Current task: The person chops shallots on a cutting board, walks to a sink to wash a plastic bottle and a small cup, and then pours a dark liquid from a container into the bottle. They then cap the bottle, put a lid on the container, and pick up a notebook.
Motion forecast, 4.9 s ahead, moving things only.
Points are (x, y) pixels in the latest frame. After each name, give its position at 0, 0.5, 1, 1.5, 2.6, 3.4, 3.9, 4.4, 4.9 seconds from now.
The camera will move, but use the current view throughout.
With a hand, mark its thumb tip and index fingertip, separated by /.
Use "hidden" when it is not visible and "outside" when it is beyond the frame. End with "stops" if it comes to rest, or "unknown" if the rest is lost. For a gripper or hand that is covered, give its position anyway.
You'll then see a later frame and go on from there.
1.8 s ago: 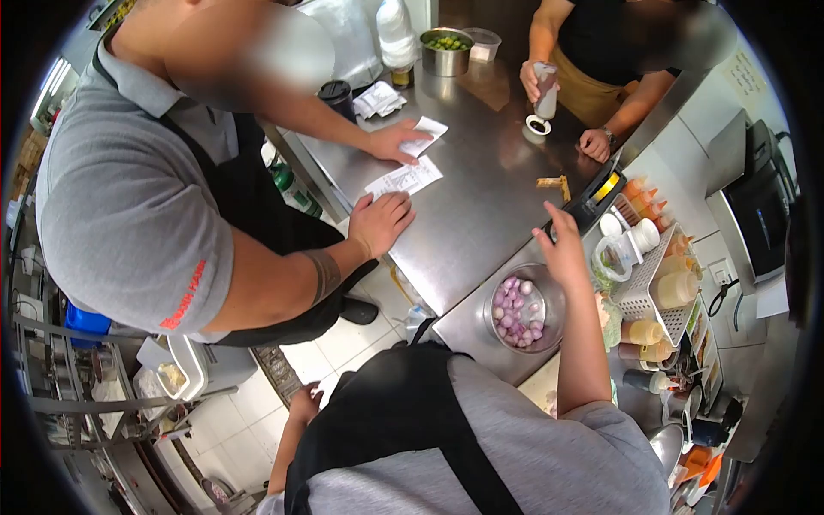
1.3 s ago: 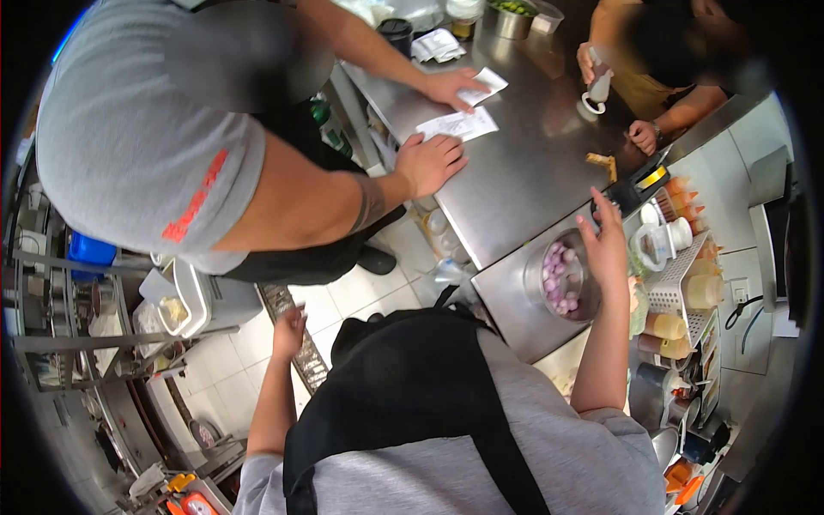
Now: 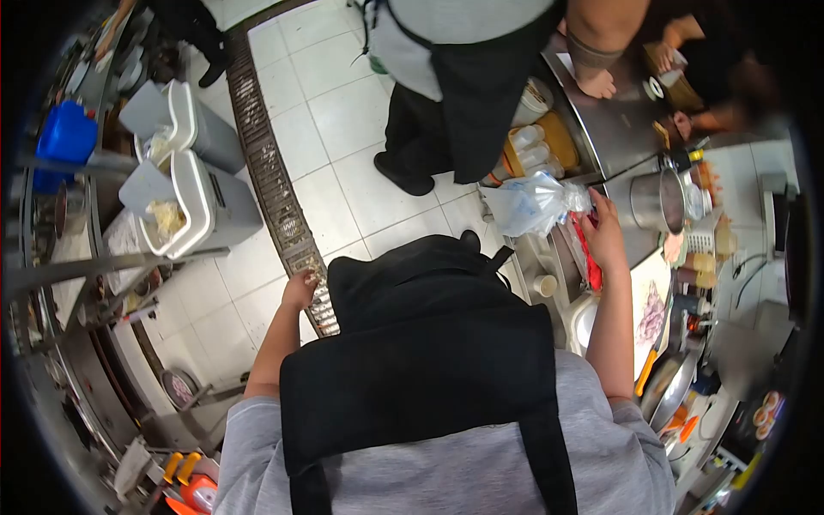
orange-lidded hoisin sauce container: hidden hidden hidden hidden hidden (494, 176) (442, 217) (454, 252) (469, 255)
orange-lidded container with pale brown contents: (493, 169) (493, 169) (493, 169) (489, 171) (463, 184) (412, 235) (407, 183) (465, 173) (487, 177)
left hand: (318, 278)/(312, 269) (346, 284)/(342, 276) (400, 285)/(396, 280) (444, 268)/(443, 263) (456, 217)/(443, 209) (404, 245)/(400, 249) (395, 188)/(390, 190) (458, 172)/(450, 174) (460, 193)/(456, 187)
right hand: (582, 211)/(592, 185) (514, 185)/(513, 156) (476, 170)/(475, 163) (495, 171)/(489, 169) (465, 171)/(459, 170) (478, 166)/(479, 165) (445, 205)/(437, 201) (449, 240)/(447, 232) (480, 250)/(484, 247)

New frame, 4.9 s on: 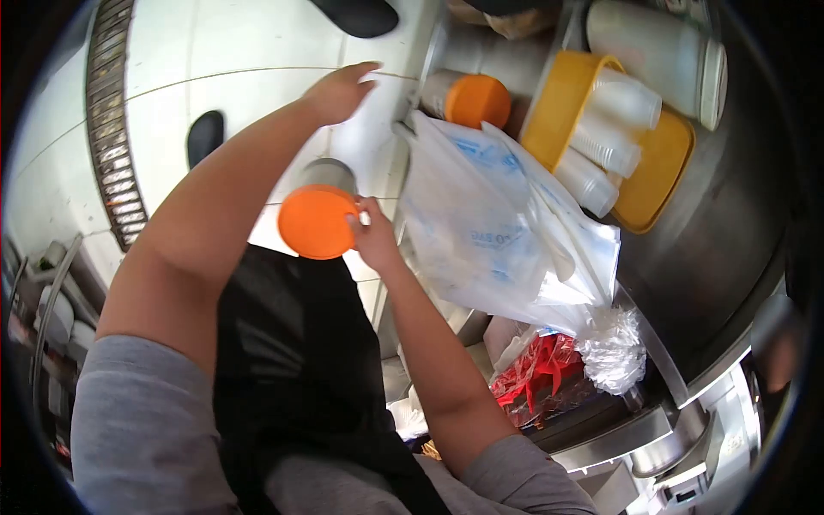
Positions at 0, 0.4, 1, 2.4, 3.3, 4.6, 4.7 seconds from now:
orange-lidded hoisin sauce container: (319, 212) (323, 346) hidden (633, 474) (633, 480) (634, 472) (638, 477)
left hand: (375, 80)/(377, 62) (96, 317)/(89, 305) unknown
right hand: (346, 211)/(357, 206) (437, 384)/(430, 347) unknown

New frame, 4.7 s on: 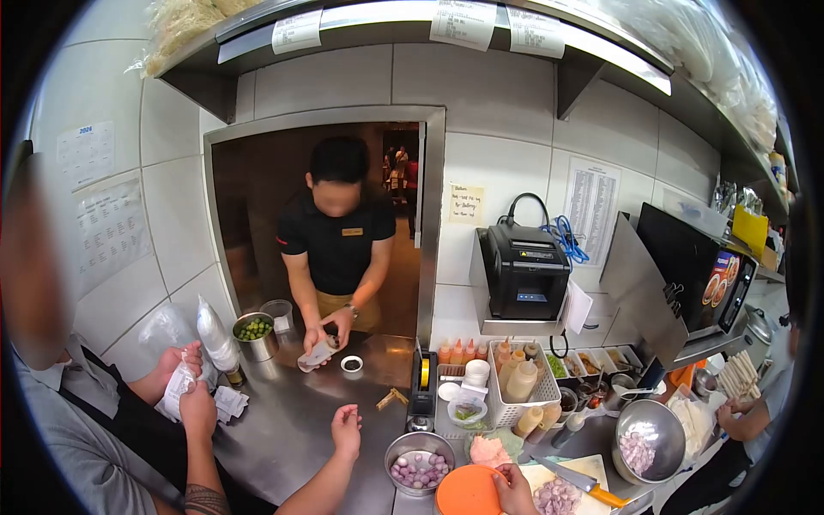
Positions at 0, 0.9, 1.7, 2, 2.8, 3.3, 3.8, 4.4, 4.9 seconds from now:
orange-lidded hoisin sauce container: (469, 493) (469, 495) (468, 497) outside outside hidden hidden outside (81, 418)
translucent plastic squeeze bottle: (317, 354) hidden (359, 450) outside hidden hidden hidden hidden hidden
squeeze bottle nozzle cap: (331, 342) hidden (362, 442) outside hidden hidden hidden hidden hidden
left hand: (355, 407)/(357, 404) (392, 415)/(358, 397) (374, 454)/(344, 441) outside unknown
right hand: (495, 473)/(496, 469) (496, 472)/(498, 469) (494, 473)/(497, 467) (453, 511)/(452, 499) outside outside outside unknown

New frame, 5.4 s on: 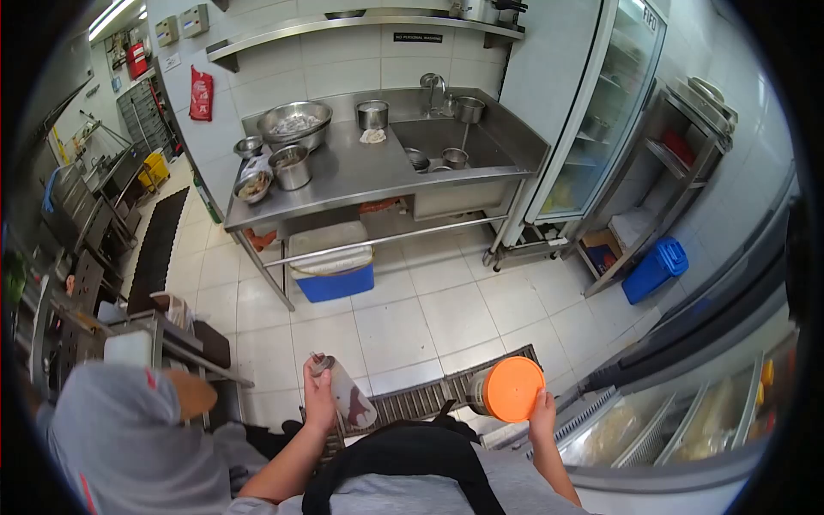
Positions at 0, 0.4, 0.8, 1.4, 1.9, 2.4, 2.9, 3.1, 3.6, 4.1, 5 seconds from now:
orange-lidded hoisin sauce container: (507, 390) (481, 238) (394, 149) (382, 145) stops
translucent plastic squeeze bottle: (346, 397) (374, 258) (401, 171) (432, 118) (467, 128) (455, 133) (454, 131) (444, 127) (435, 118) (462, 136) (442, 115)
squeeze bottle nozzle cap: (321, 366) (357, 236) (383, 153) (427, 101) (454, 113) (448, 131) (448, 124) (437, 127) (450, 97) (449, 98) (392, 130)
left hand: (325, 367)/(318, 353) (370, 251)/(355, 241) (391, 170)/(379, 158) (433, 112)/(427, 112) (459, 123)/(448, 119) (439, 129)/(444, 140) (454, 132)/(444, 129) (426, 125)/(434, 136) (452, 109)/(443, 101) (448, 110)/(440, 99) (392, 138)/(381, 132)
right hand: (544, 385)/(533, 392) (508, 230)/(504, 240) (409, 135)/(412, 147) (434, 126)/(427, 119) (467, 127)/(455, 134) (460, 132)/(452, 117) (459, 136)/(449, 124) (448, 129)/(441, 121) (439, 122)/(438, 112) (458, 137)/(463, 134) (441, 117)/(443, 111)

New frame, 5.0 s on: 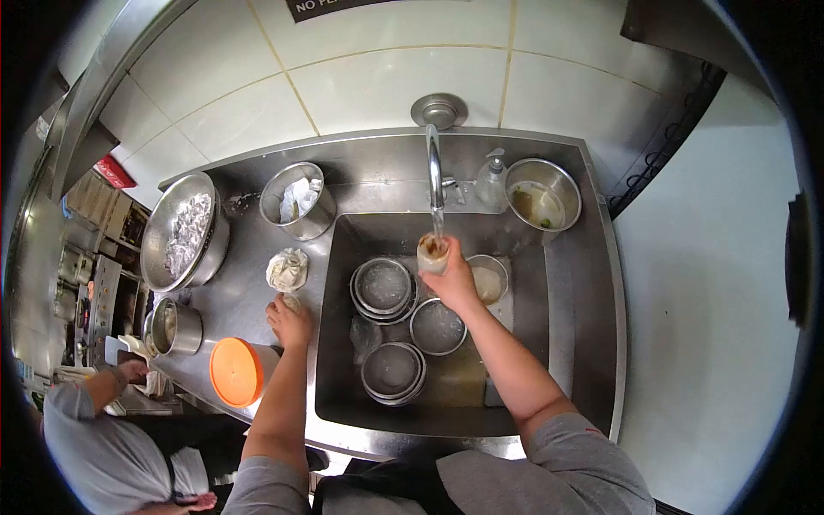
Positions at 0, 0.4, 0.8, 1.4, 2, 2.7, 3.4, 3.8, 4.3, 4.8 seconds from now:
translucent plastic squeeze bottle: (433, 256) (427, 281) (439, 295) (440, 254) (444, 274) (436, 257) (446, 267) (447, 325) (458, 319) (456, 339)
squeeze bottle nozzle cap: (291, 304) (281, 320) stops
blue-gray dish sponge: (493, 394) (493, 394) (492, 390) (532, 238) (535, 186) (477, 281) (463, 246) (453, 273) (467, 277) (446, 285)
left hand: (303, 302)/(282, 287) (398, 270)/(381, 248) (430, 265)/(448, 276) (460, 264)/(435, 237) (423, 234)/(455, 252) (447, 271)/(426, 238) (452, 269)/(443, 239) (463, 301)/(460, 283) (447, 286)/(462, 292) (440, 295)/(466, 304)
right hand: (424, 268)/(445, 234) (429, 263)/(442, 244) (490, 372)/(498, 366) (540, 243)/(552, 219) (541, 179)/(548, 167) (491, 265)/(479, 264) (452, 245)/(466, 227) (433, 267)/(442, 271) (449, 247)/(458, 266) (439, 300)/(438, 275)

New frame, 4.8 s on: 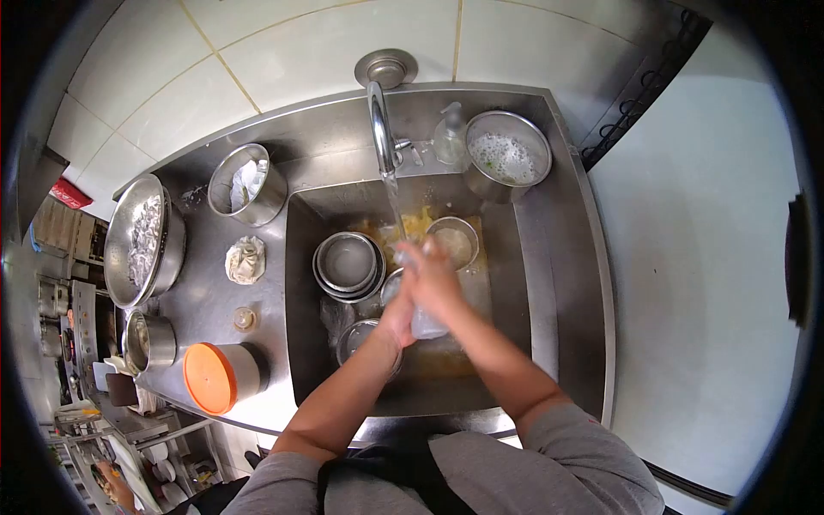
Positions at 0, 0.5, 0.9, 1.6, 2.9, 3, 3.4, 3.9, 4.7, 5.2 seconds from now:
translucent plastic squeeze bottle: (427, 313) (427, 305) (418, 295) (400, 275) (405, 251) (405, 235) (415, 238) (427, 279) (409, 300) (396, 295)
blue-gray dish sponge: (407, 259) (407, 253) (412, 219) (398, 225) (471, 240) (518, 174) (505, 153) (429, 240) (446, 300) (412, 291)
left hand: (404, 268)/(434, 273) (406, 266)/(408, 267) (420, 275)/(437, 271) (357, 239)/(395, 231) (389, 220)/(391, 216) (407, 219)/(392, 209) (411, 208)/(408, 201) (407, 239)/(446, 251) (414, 313)/(399, 280) (408, 311)/(385, 272)
right hand: (403, 273)/(399, 247) (394, 231)/(413, 240) (380, 220)/(402, 239) (386, 236)/(390, 223) (495, 209)/(471, 224) (537, 148)/(515, 155) (491, 160)/(501, 147) (434, 257)/(440, 226) (434, 321)/(422, 304) (426, 289)/(412, 270)

